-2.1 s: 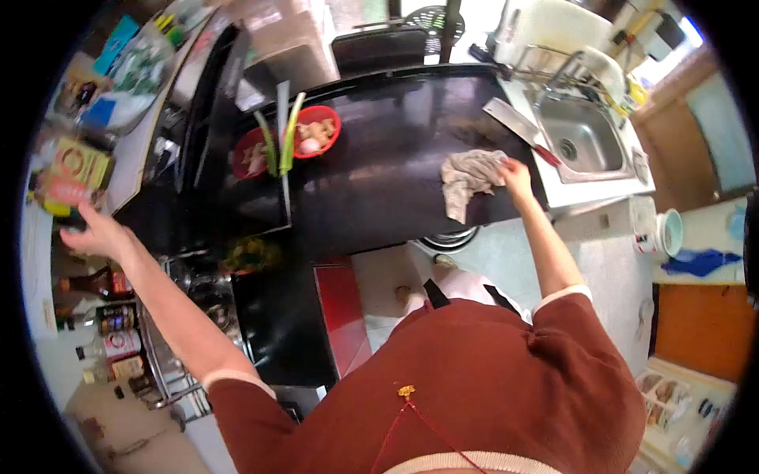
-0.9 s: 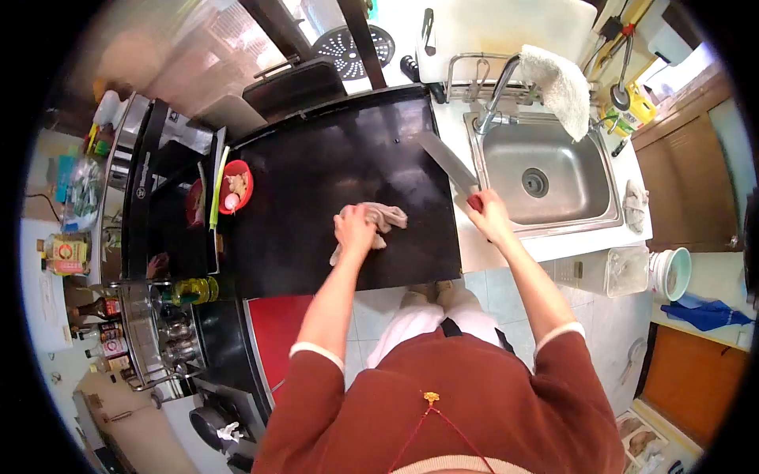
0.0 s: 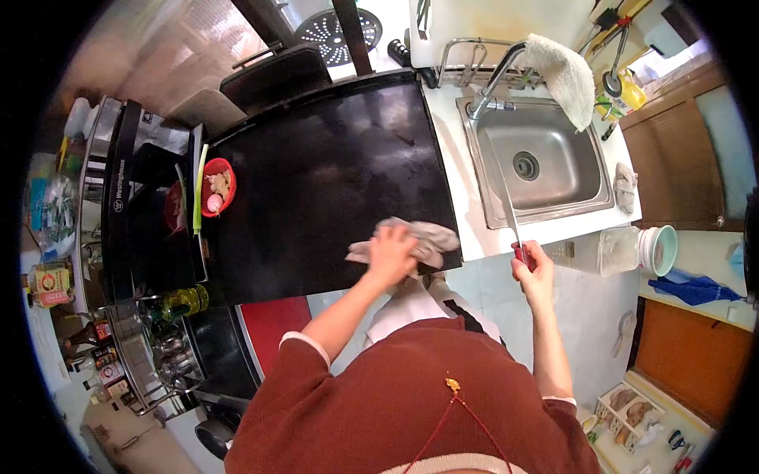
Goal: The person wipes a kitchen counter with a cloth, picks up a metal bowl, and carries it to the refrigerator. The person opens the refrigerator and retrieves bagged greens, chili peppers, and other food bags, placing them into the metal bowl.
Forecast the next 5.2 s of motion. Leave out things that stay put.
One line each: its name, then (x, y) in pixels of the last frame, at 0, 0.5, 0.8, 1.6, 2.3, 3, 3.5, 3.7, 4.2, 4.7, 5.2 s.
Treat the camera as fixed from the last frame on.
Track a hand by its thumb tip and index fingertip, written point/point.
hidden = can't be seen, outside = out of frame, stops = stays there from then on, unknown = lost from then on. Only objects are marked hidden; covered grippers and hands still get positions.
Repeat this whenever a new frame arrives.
grey wiping cloth: (409, 242) (314, 187) (440, 191) (439, 195) (435, 197) (427, 197) (414, 253) (378, 319) (442, 259) (426, 162) (434, 159)
cleaver with red handle: (503, 192) (493, 156) (522, 98) outside outside hidden hidden hidden hidden hidden hidden
left hand: (409, 259)/(413, 244) (324, 198)/(311, 191) (450, 204)/(446, 189) (457, 204)/(449, 191) (456, 204)/(447, 191) (452, 203)/(442, 187) (408, 292)/(402, 279) (368, 340)/(370, 333) (421, 353)/(413, 332) (425, 343)/(421, 336) (420, 337)/(418, 333)
right hand: (516, 263)/(516, 250) (542, 218)/(520, 220) (583, 173)/(570, 164) outside outside outside (459, 309)/(444, 309) (455, 339)/(439, 332) (442, 313)/(435, 289) (431, 227)/(417, 213) (420, 283)/(419, 285)

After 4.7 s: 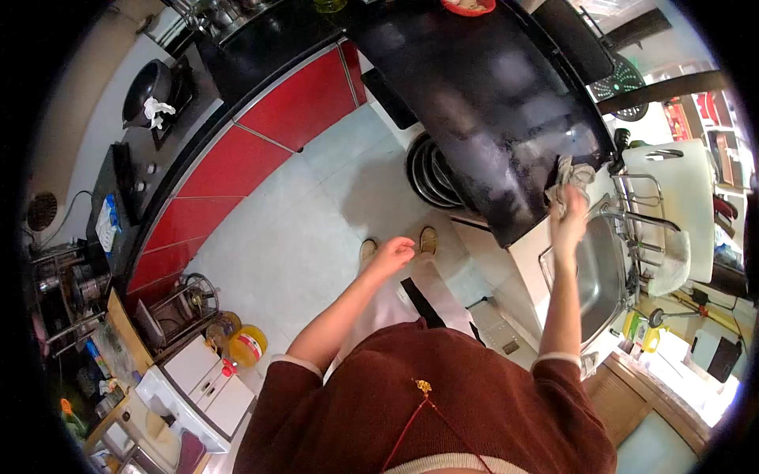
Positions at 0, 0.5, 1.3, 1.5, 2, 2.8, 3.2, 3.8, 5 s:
large metal bowl: hidden hidden (435, 168) (435, 171) (383, 212) (402, 233) (412, 227) (380, 221) (287, 412)
smaller metal bowl: hidden hidden (443, 168) (442, 170) (377, 207) (394, 174) (429, 162) (436, 169) hidden
left hand: (414, 252)/(414, 245) (394, 246)/(394, 243) (375, 249)/(376, 243) (373, 241)/(374, 233) (353, 212)/(342, 198) (371, 184)/(368, 180) (419, 170)/(415, 168) (360, 184)/(352, 170) (321, 448)/(316, 445)
right hand: (556, 203)/(566, 186) (435, 222)/(432, 223) (452, 196)/(449, 196) (451, 207)/(451, 209) (411, 248)/(415, 244) (426, 258)/(428, 259) (434, 256)/(437, 258) (420, 249)/(423, 245) (285, 401)/(290, 394)

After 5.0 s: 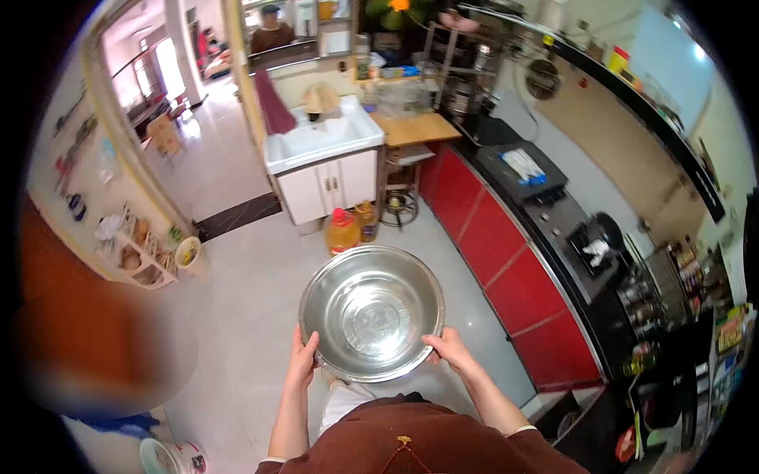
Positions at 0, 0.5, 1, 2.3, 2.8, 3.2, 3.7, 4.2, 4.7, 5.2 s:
large metal bowl: (372, 314) (254, 260) (222, 192) (186, 129) (184, 113) (187, 99) (193, 87) (192, 84) (203, 75) (213, 65)
left hand: (317, 334)/(308, 321) (210, 286)/(214, 282) (201, 222)/(208, 223) (174, 138)/(176, 141) (173, 121)/(175, 124) (176, 105)/(178, 107) (184, 92)/(186, 94) (183, 88)/(185, 90) (194, 78)/(196, 79) (204, 67)/(206, 69)
right hand: (423, 337)/(422, 342) (291, 264)/(294, 270) (251, 172)/(254, 182) (217, 112)/(217, 115) (202, 94)/(201, 96) (215, 92)/(216, 94) (217, 76)/(217, 77) (208, 69)/(208, 69) (219, 62)/(219, 63) (224, 41)/(224, 42)

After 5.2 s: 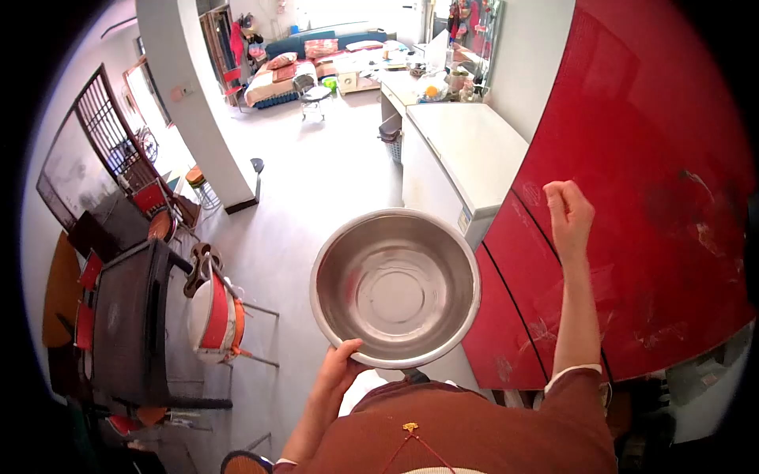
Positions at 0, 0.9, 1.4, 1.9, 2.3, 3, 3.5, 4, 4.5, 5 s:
large metal bowl: (395, 288) (405, 167) (431, 162) (466, 167) (463, 183) (476, 181) (479, 173) (483, 164) (486, 163) (478, 156)
red refrigerator door: (646, 201) (666, 206) (697, 234) (669, 432) hidden hidden hidden hidden hidden hidden
left hand: (357, 340)/(363, 330) (363, 181)/(372, 187) (386, 171)/(396, 174) (413, 157)/(424, 165) (415, 160)/(427, 168) (420, 161)/(434, 166) (425, 169)/(435, 171) (433, 162)/(443, 164) (433, 157)/(442, 159) (431, 158)/(437, 165)
right hand: (553, 187)/(550, 191) (564, 131)/(568, 138) (466, 138)/(475, 142) (375, 222)/(392, 227) (358, 353)/(377, 358) (576, 266)/(590, 262) (623, 266)/(643, 263) (617, 267)/(634, 264) (633, 246)/(639, 243) (668, 128)/(678, 111)

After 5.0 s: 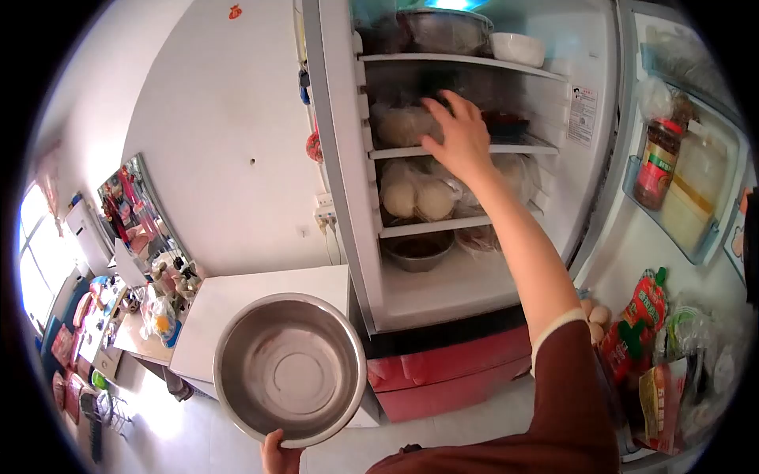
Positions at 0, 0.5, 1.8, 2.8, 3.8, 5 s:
large metal bowl: (289, 370) (295, 369) (293, 356) (284, 354) (278, 360) (295, 350)
plastic bag of leafy greens: (436, 85) (436, 85) (436, 85) (444, 85) (440, 87) (518, 95)
left hand: (277, 429)/(283, 421) (286, 435)/(284, 416) (282, 414)/(286, 406) (280, 409)/(283, 402) (281, 418)/(284, 409) (282, 403)/(286, 396)
right hand: (428, 133)/(430, 102) (429, 123)/(426, 114) (433, 131)/(430, 125) (449, 90)/(464, 84) (448, 80)/(453, 83) (573, 100)/(561, 79)

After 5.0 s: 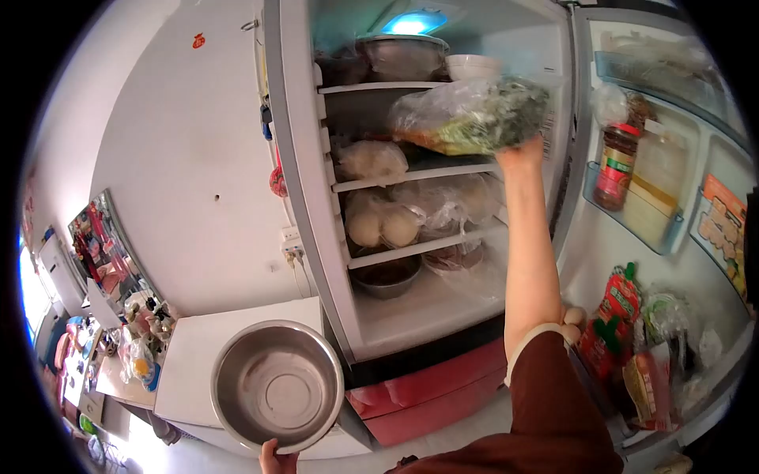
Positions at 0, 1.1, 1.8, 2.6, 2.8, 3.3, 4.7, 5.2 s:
large metal bowl: (277, 386) (270, 397) (270, 380) (265, 374) stops
plastic bag of leafy greens: (474, 116) (260, 410) (268, 385) (346, 359) stops
small plastic bag of pale food: (371, 160) (371, 160) (371, 160) (356, 169) (356, 167) (365, 156) (360, 158) (359, 158)
left hand: (273, 440)/(275, 433) (266, 442)/(268, 433) (266, 418)/(271, 410) (279, 351)/(265, 324) (367, 242)/(381, 198) (382, 191)/(381, 161) (381, 198)/(379, 171) (383, 197)/(379, 170)
right hand: (529, 115)/(516, 97) (288, 409)/(261, 409) (386, 315)/(374, 318) (345, 176)/(345, 151) (342, 176)/(339, 154) (394, 118)/(394, 110) (365, 110)/(364, 119) (376, 135)/(381, 122)

